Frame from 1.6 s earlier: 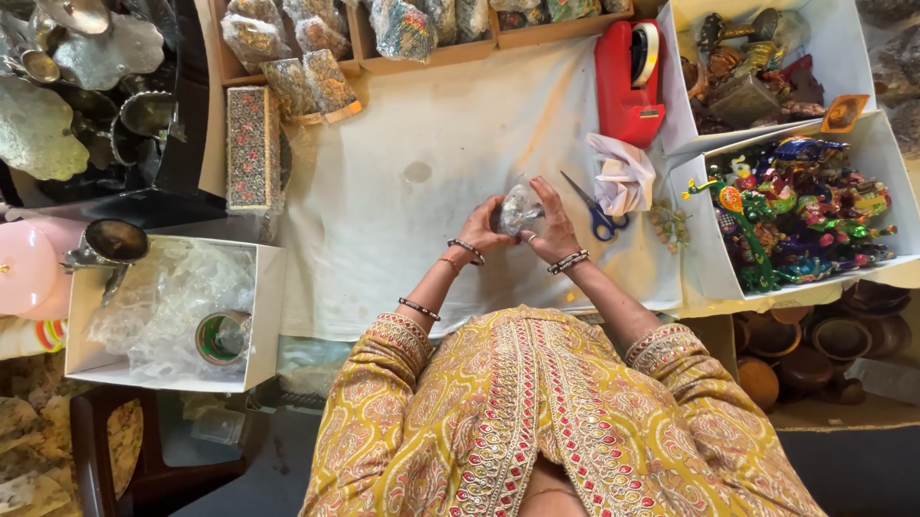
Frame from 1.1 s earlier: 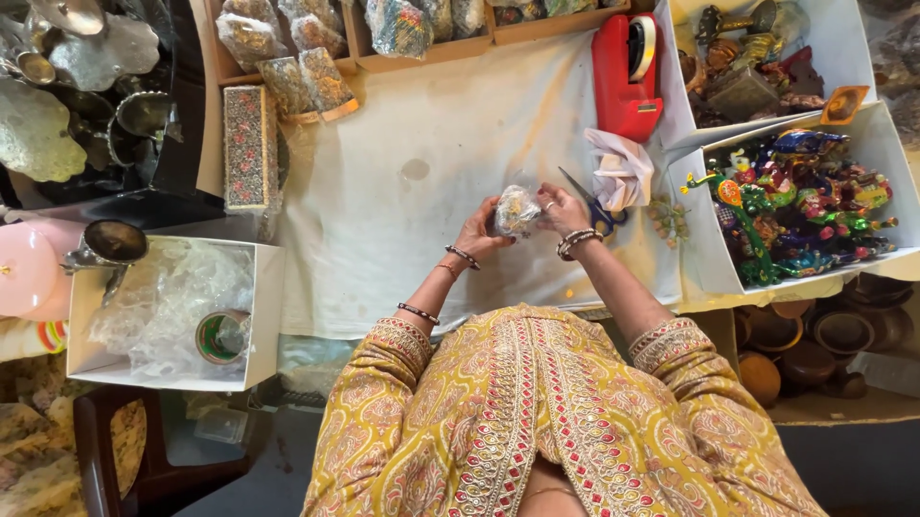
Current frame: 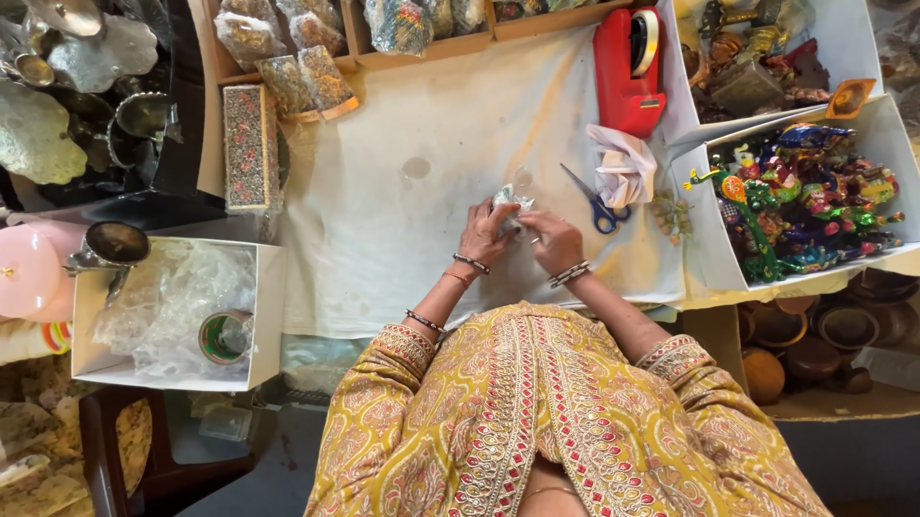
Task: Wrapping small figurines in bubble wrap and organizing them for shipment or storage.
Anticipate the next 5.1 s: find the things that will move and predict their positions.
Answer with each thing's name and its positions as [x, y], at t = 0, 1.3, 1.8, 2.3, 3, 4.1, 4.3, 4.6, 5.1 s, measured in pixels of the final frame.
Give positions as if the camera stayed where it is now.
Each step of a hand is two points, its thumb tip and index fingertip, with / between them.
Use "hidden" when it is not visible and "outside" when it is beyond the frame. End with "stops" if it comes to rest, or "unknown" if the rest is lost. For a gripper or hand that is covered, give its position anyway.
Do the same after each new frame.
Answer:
left hand: [513, 234]/[516, 205] [510, 229]/[513, 213] [513, 223]/[514, 209] [512, 223]/[513, 217] [517, 228]/[512, 210] [509, 224]/[495, 192] [510, 222]/[487, 185] [512, 220]/[510, 201] [519, 214]/[517, 207]
right hand: [530, 231]/[520, 218] [520, 231]/[523, 200] [523, 236]/[529, 206] [540, 232]/[527, 213] [522, 220]/[532, 219] [515, 222]/[513, 208] [519, 222]/[517, 206] [520, 220]/[518, 204] [528, 211]/[525, 202]

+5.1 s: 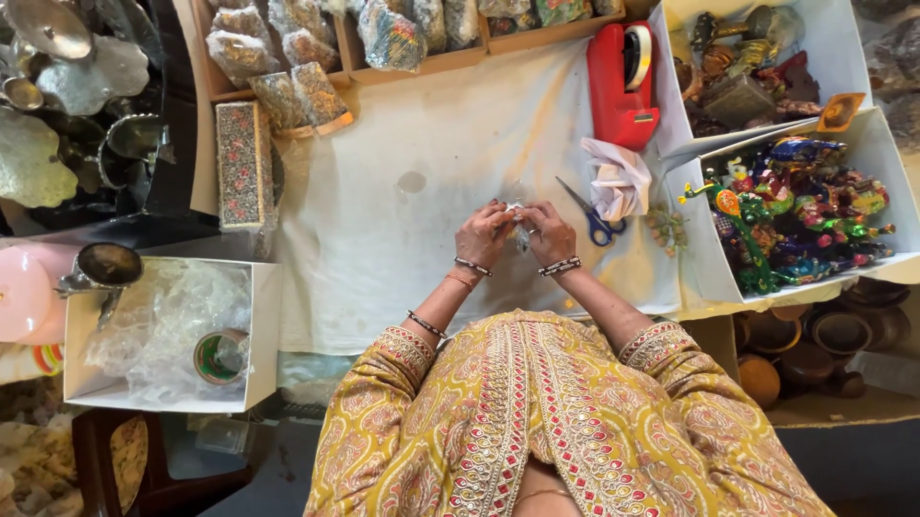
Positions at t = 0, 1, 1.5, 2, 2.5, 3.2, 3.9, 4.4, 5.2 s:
right hand: [522, 219]/[519, 210] [519, 221]/[519, 209] [596, 160]/[594, 159] [525, 230]/[525, 227] [648, 116]/[650, 116] [645, 95]/[644, 102] [643, 131]/[644, 136] [551, 187]/[544, 189] [514, 216]/[524, 227]

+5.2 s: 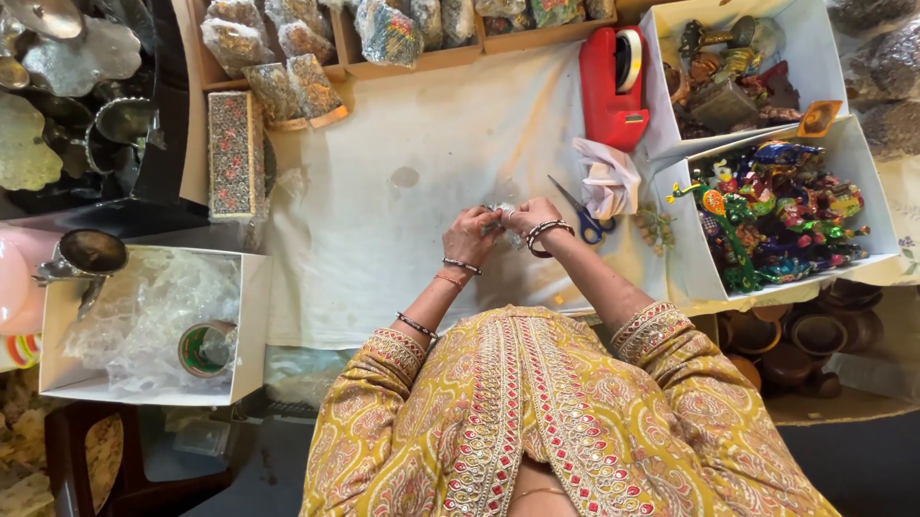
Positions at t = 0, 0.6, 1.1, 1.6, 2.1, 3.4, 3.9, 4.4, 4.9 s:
bubble-wrapped figurine: [506, 221] [509, 223] [509, 220] [509, 219] [463, 202] [368, 90] [341, 3] outside [345, 4]
left hand: [503, 227]/[501, 215] [502, 229]/[504, 217] [503, 244]/[504, 214] [507, 231]/[494, 199] [453, 205]/[471, 206] [366, 98]/[375, 105] [332, 5]/[348, 12] [345, 4]/[336, 16] [433, 185]/[414, 151]
right hand: [503, 217]/[513, 228] [513, 234]/[528, 248] [515, 233]/[530, 244] [555, 225]/[549, 240] [555, 228]/[549, 239] [507, 220]/[514, 190] stops

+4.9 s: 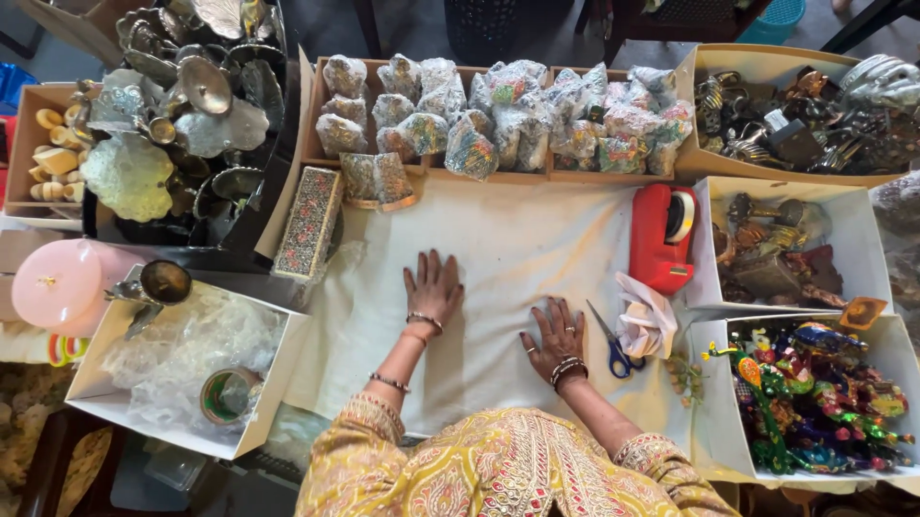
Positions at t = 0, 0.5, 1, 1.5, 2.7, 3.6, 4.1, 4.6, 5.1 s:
pale pink cloth: [645, 317] [645, 317] [645, 317] [632, 293] [564, 308] stops
blue painted elephant figurine: [828, 339] [828, 339] [828, 339] [828, 339] [828, 339] [828, 339] [818, 284] [802, 286] [714, 275]
green peacock figurine: [762, 404] [762, 404] [762, 404] [762, 404] [765, 334] hidden hidden hidden [815, 359]
left hand: [460, 289]/[449, 256] [461, 306]/[450, 275] [462, 309]/[453, 278] [463, 323]/[449, 293] [474, 328]/[460, 303] stops
right hand: [525, 335]/[536, 309] [524, 332]/[535, 304] [527, 336]/[533, 306] [626, 315]/[621, 293] [713, 317]/[729, 295] [815, 308]/[867, 285] [804, 289]/[808, 285] [772, 291]/[795, 271] [707, 274]/[712, 266]

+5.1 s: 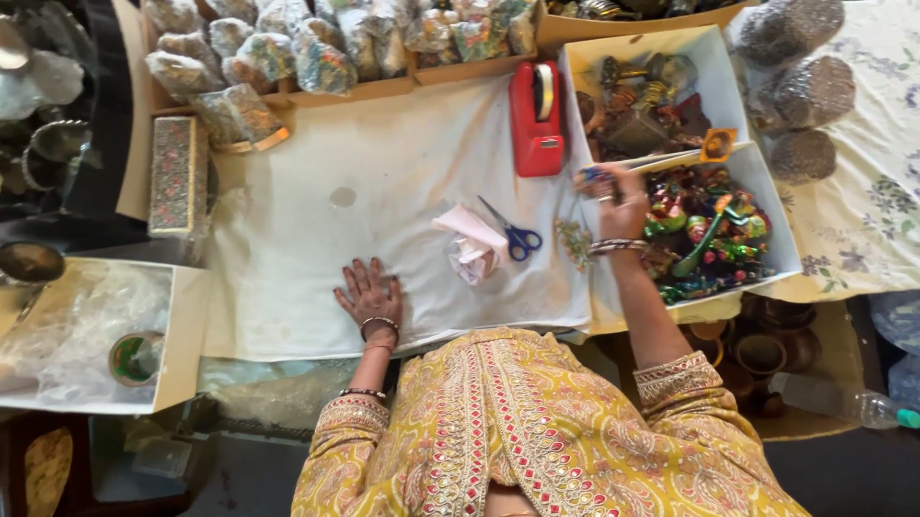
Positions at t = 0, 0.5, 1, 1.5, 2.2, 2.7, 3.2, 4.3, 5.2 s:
pale pink cloth: [471, 243] [471, 243] [491, 239] [467, 259] [423, 237] [450, 218] [436, 226] [453, 218] [442, 213]
blue painted elephant figurine: [594, 181] [427, 251] [425, 253] [396, 250] [413, 267] [451, 266] hidden [463, 251] [438, 251]
left hand: [395, 280]/[374, 257] [392, 285]/[372, 260] [434, 273]/[406, 235] [408, 262]/[386, 241] [398, 248]/[423, 247] [441, 239]/[459, 241] [421, 226]/[444, 226] [465, 233]/[462, 232] [418, 216]/[443, 219]
right hand: [598, 178]/[602, 168] [444, 241]/[444, 231] [467, 275]/[473, 257] [469, 279]/[462, 250] [430, 247]/[423, 237] [455, 216]/[455, 192] [442, 222]/[441, 222] [461, 209]/[447, 217] [443, 204]/[444, 215]

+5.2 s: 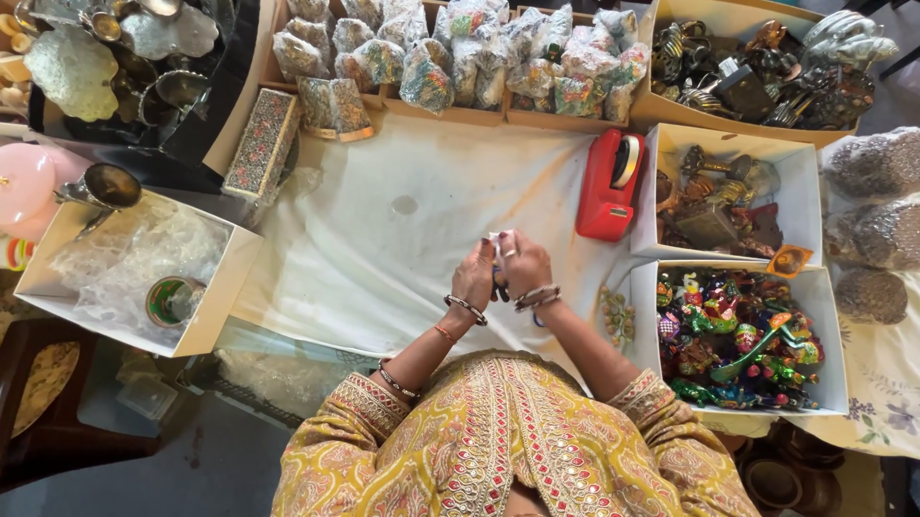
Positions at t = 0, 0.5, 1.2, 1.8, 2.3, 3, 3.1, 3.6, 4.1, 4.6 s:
pale pink cloth: [500, 243] [509, 262] [522, 263] [521, 251] [539, 235] [506, 256] [501, 256] [486, 241] [501, 253] [479, 244]
blue painted elephant figurine: [497, 276] [487, 267] [486, 257] [502, 263] [495, 266] [492, 263] [481, 258] [484, 260] [486, 262] hidden
left hand: [486, 239]/[504, 248] [483, 249]/[484, 255] [484, 246]/[484, 239] [511, 272]/[491, 246] [481, 252]/[489, 254] [473, 243]/[485, 248] [462, 238]/[475, 242] [489, 247]/[500, 245] [469, 239]/[485, 247] [472, 247]/[487, 244]
right hand: [506, 235]/[502, 245] [514, 240]/[504, 250] [543, 234]/[528, 232] [514, 248]/[512, 242] [529, 234]/[533, 228] [509, 236]/[499, 246] [505, 245]/[494, 246] [482, 256]/[481, 239] [510, 239]/[494, 246] [476, 261]/[474, 240]

